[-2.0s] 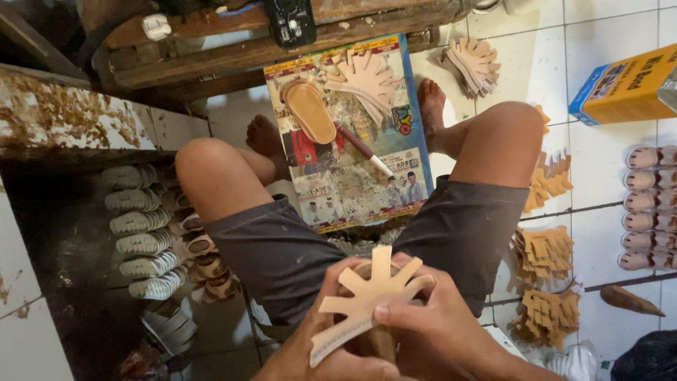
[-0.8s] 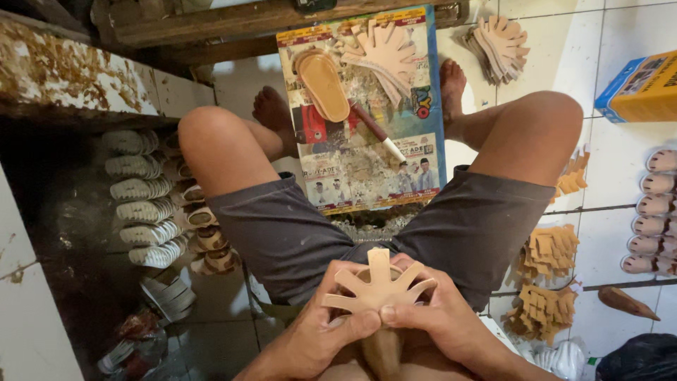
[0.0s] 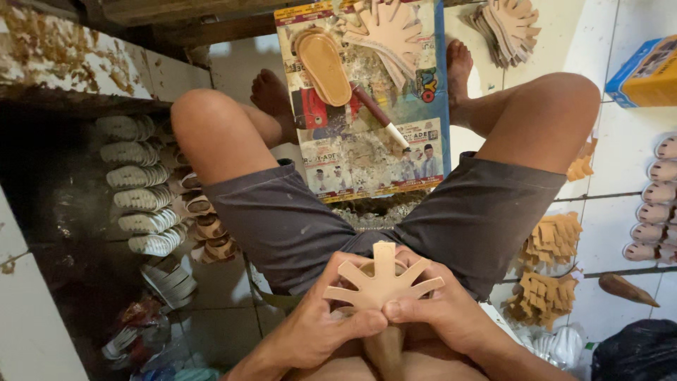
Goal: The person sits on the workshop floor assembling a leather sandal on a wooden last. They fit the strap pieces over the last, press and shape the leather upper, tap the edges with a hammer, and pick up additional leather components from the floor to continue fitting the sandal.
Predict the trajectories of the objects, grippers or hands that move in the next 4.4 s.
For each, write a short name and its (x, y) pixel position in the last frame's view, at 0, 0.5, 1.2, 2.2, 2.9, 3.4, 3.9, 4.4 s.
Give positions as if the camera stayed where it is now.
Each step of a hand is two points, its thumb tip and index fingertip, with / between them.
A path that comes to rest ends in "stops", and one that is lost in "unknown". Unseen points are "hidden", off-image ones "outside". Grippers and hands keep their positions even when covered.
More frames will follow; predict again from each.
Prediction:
wooden shoe last with insole: (385, 343) (384, 343) (363, 347) (343, 358) (391, 352) (413, 337) (384, 299) (401, 322)
fan-shaped beige leather upper: (384, 287) (383, 288) (347, 304) (318, 337) (398, 300) (438, 297) (395, 247) (423, 279)
left hand: (380, 321)/(374, 273) (377, 321)/(373, 274) (341, 332)/(329, 277) (302, 339)/(295, 284) (388, 333)/(393, 271) (392, 297)/(390, 297) (355, 251)/(373, 243) (373, 277)/(375, 282)
right hand: (391, 309)/(372, 270) (392, 315)/(374, 257) (392, 306)/(384, 302) (379, 332)/(324, 274) (407, 325)/(382, 282) (462, 316)/(430, 275) (412, 262)/(391, 225) (445, 287)/(418, 254)

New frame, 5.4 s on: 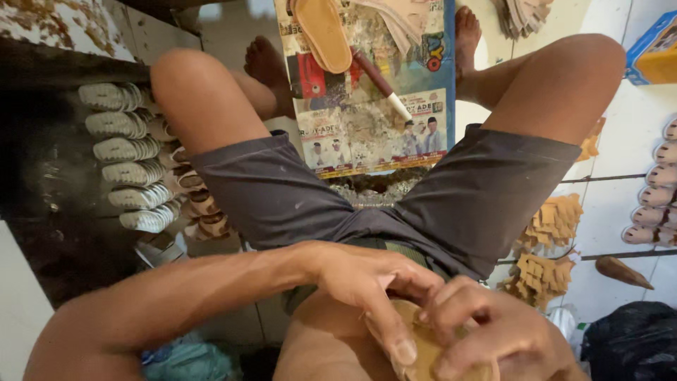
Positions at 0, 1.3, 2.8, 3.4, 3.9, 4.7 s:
wooden shoe last with insole: (434, 349) (390, 317) (387, 319) (386, 325) (388, 337) (374, 318)
fan-shaped beige leather upper: (407, 365) (397, 287) (394, 291) (395, 291) (398, 340) (369, 288)
left hand: (405, 350)/(429, 326) (402, 298)/(394, 259) (391, 312)/(380, 269) (392, 315)/(382, 271) (397, 352)/(388, 309) (356, 292)/(356, 258)
right hand: (504, 374)/(456, 367) (399, 240)/(413, 247) (414, 248)/(408, 234) (416, 279)/(408, 254) (429, 330)/(411, 309) (412, 274)/(392, 251)

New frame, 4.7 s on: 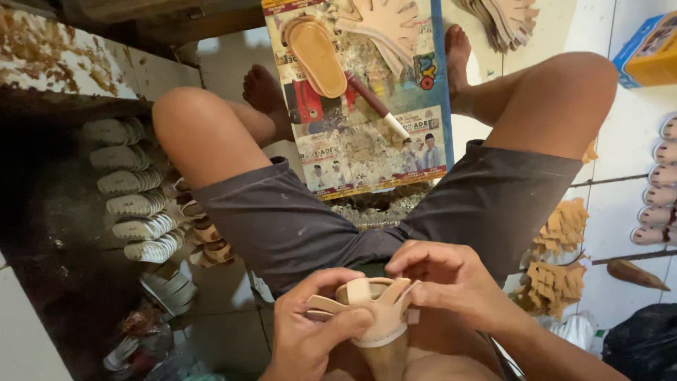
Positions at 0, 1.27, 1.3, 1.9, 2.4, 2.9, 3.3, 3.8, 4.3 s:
wooden shoe last with insole: (383, 344) (385, 361) (385, 361) (383, 346) (389, 357) (388, 357) (391, 346) (414, 341) (423, 341)
fan-shaped beige leather upper: (376, 312) (373, 367) (373, 367) (380, 318) (388, 334) (394, 345) (400, 315) (424, 304) (437, 325)
left hand: (363, 317)/(361, 281) (375, 379)/(373, 320) outside/(374, 323) (373, 324)/(368, 281) (384, 351)/(377, 297) (389, 364)/(384, 308) (389, 335)/(363, 246) (384, 290)/(390, 294) (417, 300)/(440, 226)
right hand: (419, 296)/(397, 273) (417, 330)/(321, 262) (418, 333)/(314, 266) (414, 284)/(413, 280) (405, 292)/(411, 304) (409, 312)/(365, 269) (423, 300)/(393, 229) (445, 314)/(428, 265) (462, 332)/(441, 279)

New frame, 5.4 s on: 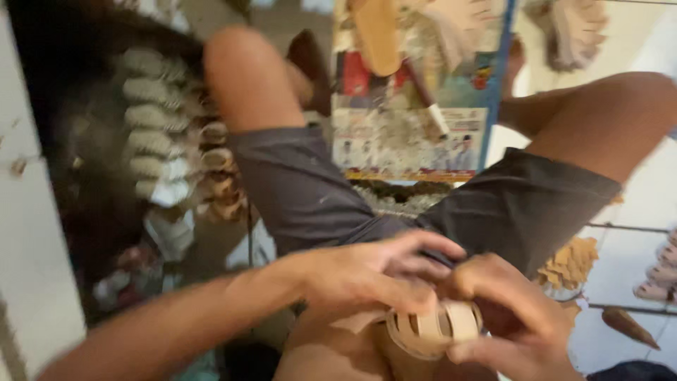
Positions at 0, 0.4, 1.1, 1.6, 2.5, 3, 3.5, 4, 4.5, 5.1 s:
wooden shoe last with insole: (421, 349) (407, 328) (395, 181) (386, 144) hidden hidden hidden (392, 127) stops
fan-shaped beige leather upper: (434, 333) (422, 291) (400, 149) (387, 132) hidden hidden hidden (395, 117) stops
tan leather heel strap: hidden hidden (607, 195) (607, 195) (596, 197) (593, 190) (571, 193) (586, 202) (571, 221) (474, 167)
left hand: (421, 305)/(458, 263) (401, 305)/(400, 278) (382, 189)/(385, 143) (388, 151)/(382, 92) unknown
right hand: (453, 351)/(462, 271) (425, 318)/(438, 225) (468, 207)/(493, 168) (582, 182)/(592, 177) (599, 165)/(623, 168) (627, 161)/(627, 164) (594, 181)/(592, 183) (615, 199)/(595, 202) (611, 236)/(582, 225) (529, 204)/(513, 177)

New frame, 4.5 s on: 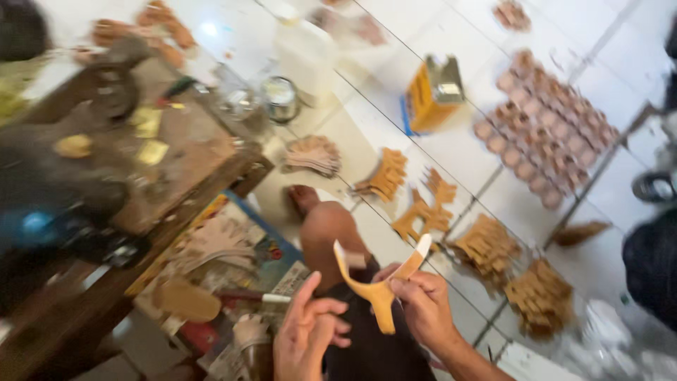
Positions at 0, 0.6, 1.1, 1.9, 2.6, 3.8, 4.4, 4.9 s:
wooden shoe last with insole: (253, 347) (253, 347) (253, 347) (253, 347) (253, 347) (216, 341) (211, 363) outside
fan-shaped beige leather upper: (250, 330) (250, 330) (250, 330) (250, 330) (250, 330) (188, 334) (175, 365) outside
tan leather heel strap: (381, 291) (273, 351) (249, 380) (252, 374) (251, 371) (291, 332) (234, 348) (224, 365)
left hand: (320, 314)/(305, 279) (238, 355)/(258, 343) outside/(209, 363) outside/(224, 366) outside/(229, 363) (197, 344)/(194, 317) (211, 377)/(194, 339) outside/(187, 370)
right hand: (401, 282)/(385, 289) (306, 352)/(287, 344) (278, 378)/(251, 328) (279, 364)/(262, 318) (280, 367)/(260, 325) (306, 343)/(306, 330) outside/(221, 352) outside/(227, 363)

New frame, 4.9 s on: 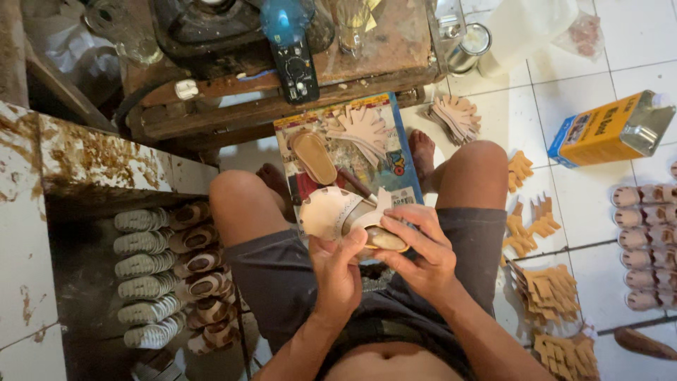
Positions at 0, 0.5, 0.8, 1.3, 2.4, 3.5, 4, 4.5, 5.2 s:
wooden shoe last with insole: (358, 221) (359, 221) (354, 231) (351, 238) (380, 210) (403, 187) (294, 206) (281, 223) (284, 229)
fan-shaped beige leather upper: (328, 212) (330, 214) (324, 224) (319, 229) (357, 194) (399, 168) (300, 185) hidden hidden
tan leather heel strap: (376, 219) (376, 215) (374, 228) (368, 227) (399, 221) (403, 216) (271, 211) stops
left hand: (359, 233)/(345, 204) (354, 230)/(342, 208) (361, 251)/(341, 222) (347, 247)/(334, 221) (384, 248)/(363, 228) (391, 228)/(376, 207) (277, 229)/(270, 216) (276, 227)/(269, 220) (279, 231)/(272, 224)
right hand: (375, 253)/(387, 218) (383, 245)/(388, 210) (376, 267)/(386, 232) (370, 268)/(378, 232) (411, 229)/(407, 214) (424, 230)/(414, 214) (302, 240)/(293, 207) (282, 216)/(285, 207) (282, 221)/(282, 211)

